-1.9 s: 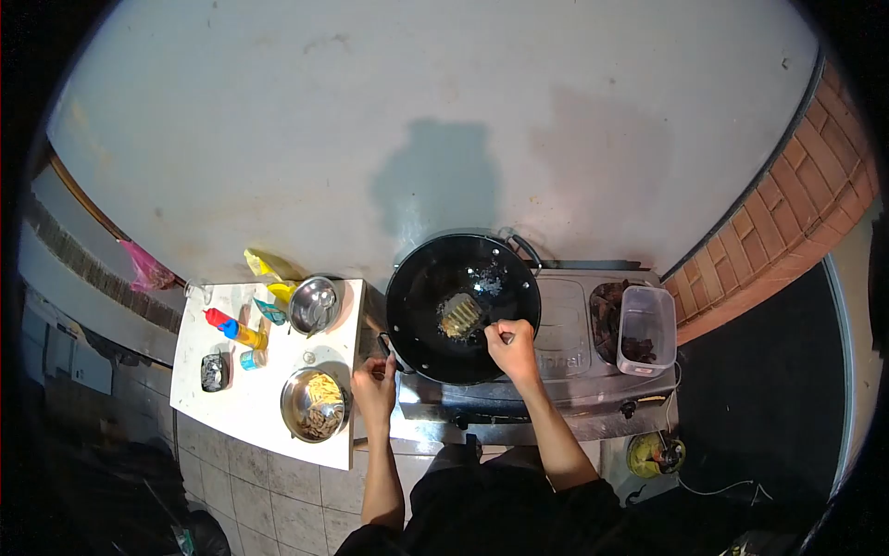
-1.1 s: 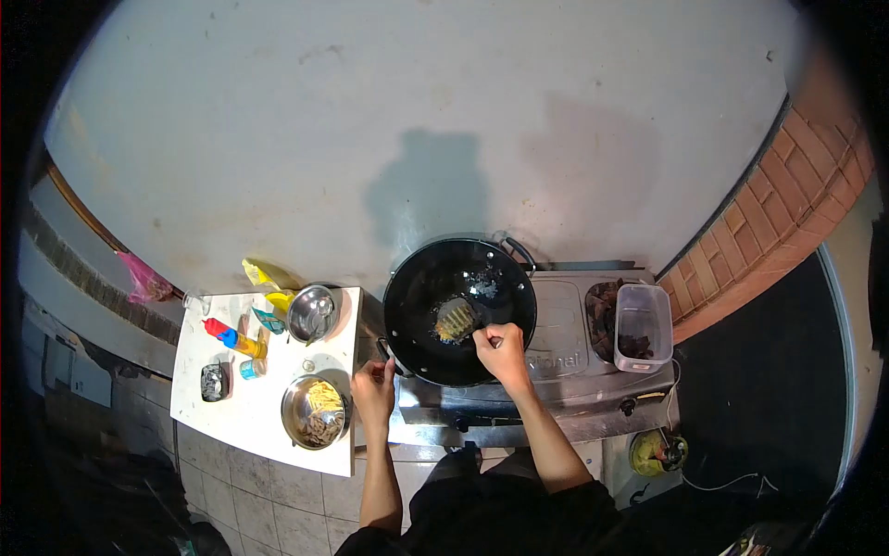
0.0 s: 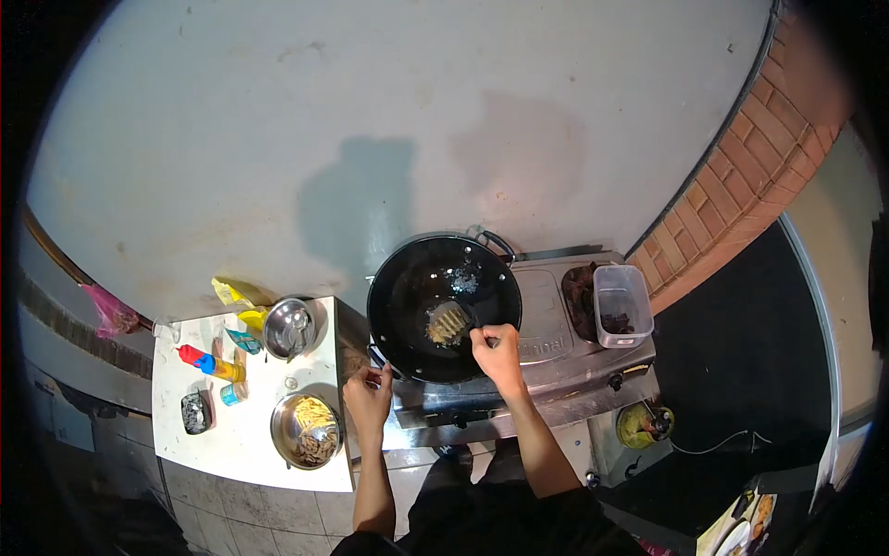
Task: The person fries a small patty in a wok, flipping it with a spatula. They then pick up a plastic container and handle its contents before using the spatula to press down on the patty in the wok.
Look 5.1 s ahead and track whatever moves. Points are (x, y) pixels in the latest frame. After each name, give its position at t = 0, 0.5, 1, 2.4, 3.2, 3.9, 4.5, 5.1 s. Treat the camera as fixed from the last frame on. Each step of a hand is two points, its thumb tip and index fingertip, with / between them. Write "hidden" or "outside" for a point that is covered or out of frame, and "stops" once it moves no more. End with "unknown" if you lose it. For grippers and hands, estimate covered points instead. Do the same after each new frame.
right hand: (476, 330)/(479, 337) (474, 324)/(478, 334) (479, 320)/(479, 328) (483, 315)/(489, 323) (483, 312)/(490, 322) (485, 316)/(491, 323) (485, 309)/(490, 322) (488, 305)/(493, 323)

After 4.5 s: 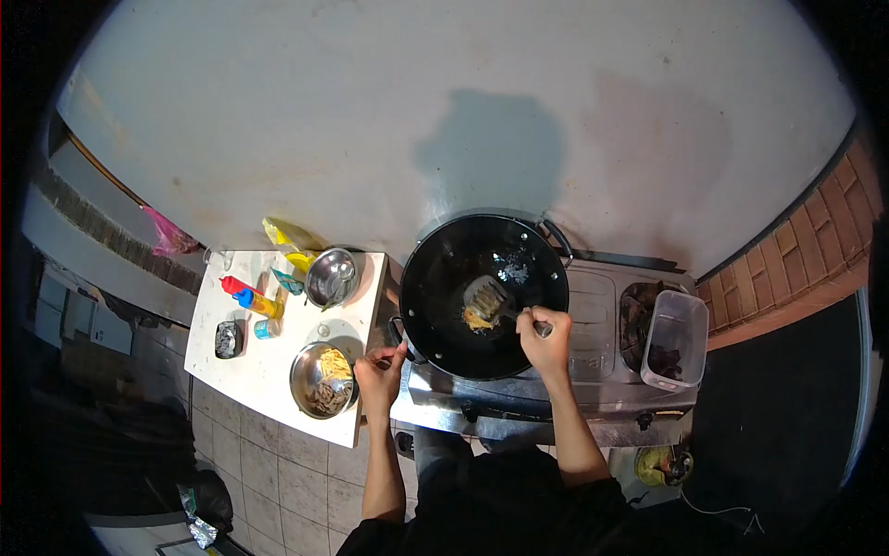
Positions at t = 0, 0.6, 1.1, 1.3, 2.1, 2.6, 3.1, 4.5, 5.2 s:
slotted metal spatula: (495, 302) (493, 317) (492, 318) (492, 317) (491, 319) (499, 311) (494, 315) (490, 314) (527, 321)
right hand: (522, 310)/(525, 325) (526, 307)/(528, 327) (523, 310)/(527, 330) (525, 309)/(528, 328) (528, 314)/(534, 333) (547, 293)/(544, 321) (526, 305)/(523, 325) (516, 312)/(518, 328) (543, 296)/(561, 313)

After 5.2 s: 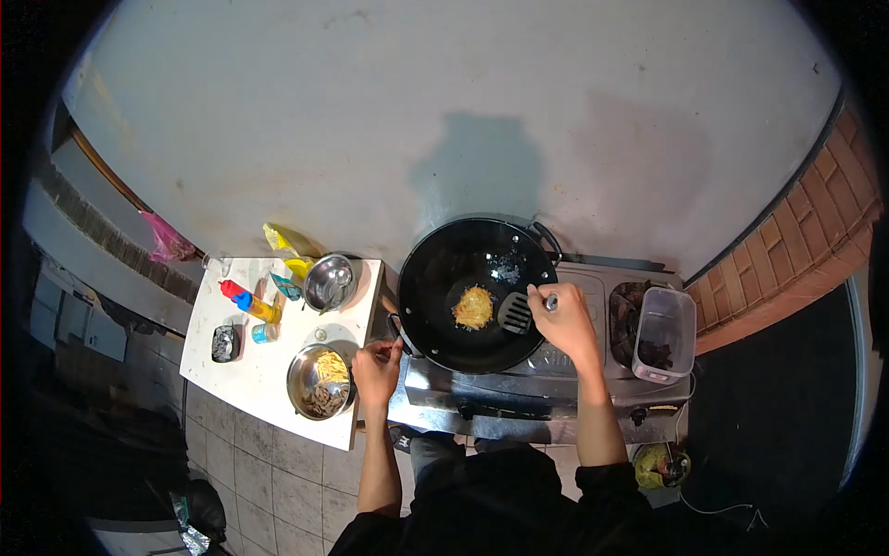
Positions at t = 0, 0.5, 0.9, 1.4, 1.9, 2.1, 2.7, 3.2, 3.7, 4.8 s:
slotted metal spatula: (520, 311) (502, 317) (498, 309) (493, 303) (479, 298) (472, 295) (486, 308) (486, 310) (487, 311) (512, 304)
small golden patty: (472, 307) (464, 309) (468, 305) (465, 297) (453, 293) (442, 288) (468, 307) stops
right hand: (534, 287)/(551, 303) (513, 284)/(523, 298) (513, 281)/(522, 294) (509, 288)/(520, 301) (492, 283)/(503, 298) (487, 279)/(499, 295) (514, 287)/(522, 309) (510, 293)/(519, 309) (507, 297)/(515, 313) (541, 286)/(547, 312)

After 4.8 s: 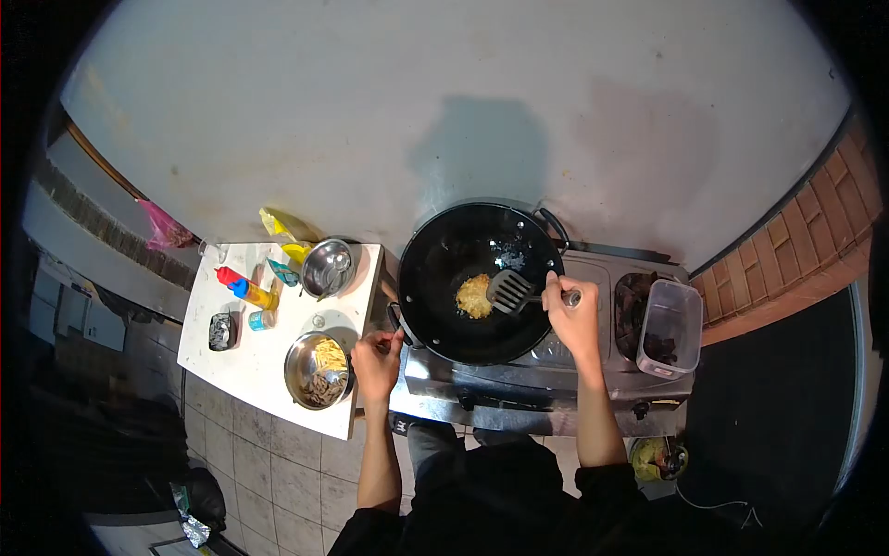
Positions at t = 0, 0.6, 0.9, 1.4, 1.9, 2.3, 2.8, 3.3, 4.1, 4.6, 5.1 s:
slotted metal spatula: (518, 295) (519, 273) (512, 274) (508, 289) (495, 288) (490, 290) (491, 295) (483, 305) (525, 293) (503, 297) (492, 297)
small golden patty: (475, 296) (475, 296) (475, 296) (468, 300) (460, 301) (460, 302) (458, 305) (453, 313) (472, 302) (472, 302) (465, 309)
right hand: (548, 276)/(554, 303) (528, 274)/(539, 290) (524, 277)/(539, 289) (524, 286)/(530, 303) (506, 306)/(522, 321) (493, 326)/(505, 334) (508, 329)/(519, 341) (506, 339)/(521, 351) (554, 297)/(553, 320) (520, 289)/(525, 306) (510, 303)/(524, 319)

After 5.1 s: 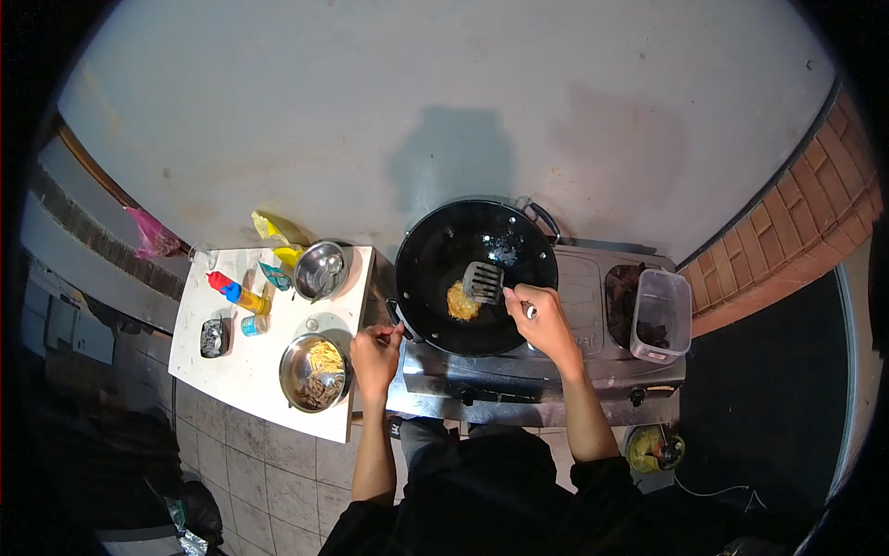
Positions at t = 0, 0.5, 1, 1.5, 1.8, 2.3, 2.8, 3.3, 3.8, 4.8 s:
slotted metal spatula: (490, 286) (490, 299) (488, 298) (490, 296) (490, 296) (487, 296) (485, 300) (486, 301) (495, 309) (492, 310)
right hand: (508, 291)/(522, 307) (528, 279)/(523, 300) (522, 283)/(526, 301) (519, 272)/(522, 290) (517, 268)/(521, 285) (514, 262)/(522, 279) (523, 262)/(525, 285) (528, 264)/(527, 280) (527, 285)/(526, 299) (519, 288)/(521, 307)

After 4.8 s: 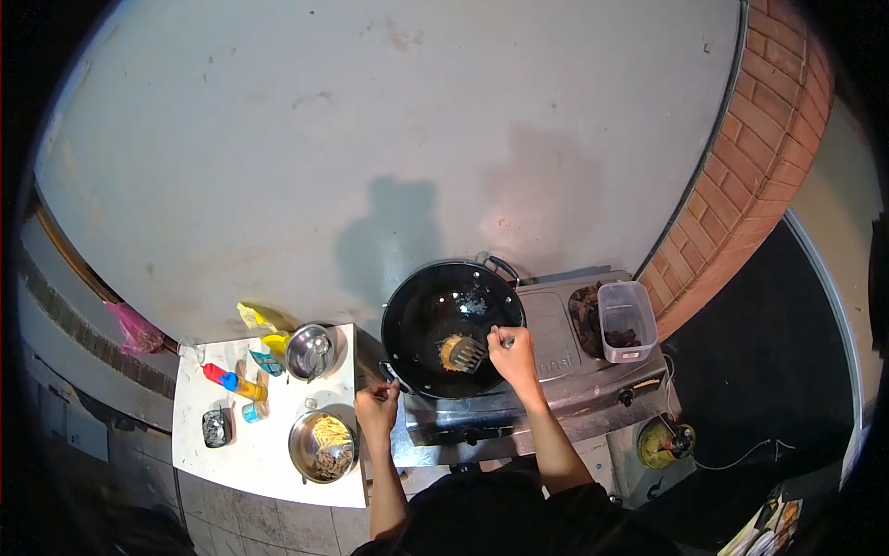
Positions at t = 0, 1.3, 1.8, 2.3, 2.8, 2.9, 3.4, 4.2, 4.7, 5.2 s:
slotted metal spatula: (474, 353) (457, 346) (458, 342) (459, 344) (459, 336) (480, 328) (479, 336) (469, 324) (448, 325) (482, 320)
small golden patty: (456, 352) (456, 352) (456, 352) (456, 352) (456, 352) (456, 352) (451, 342) (438, 331) (419, 333) (448, 338)
right hand: (492, 329)/(497, 345) (481, 328)/(485, 340) (477, 316)/(482, 331) (479, 319)/(484, 332) (497, 309)/(495, 331) (506, 304)/(508, 325) (484, 300)/(496, 310) (487, 301)/(497, 318) (475, 300)/(480, 321) (512, 292)/(514, 315)

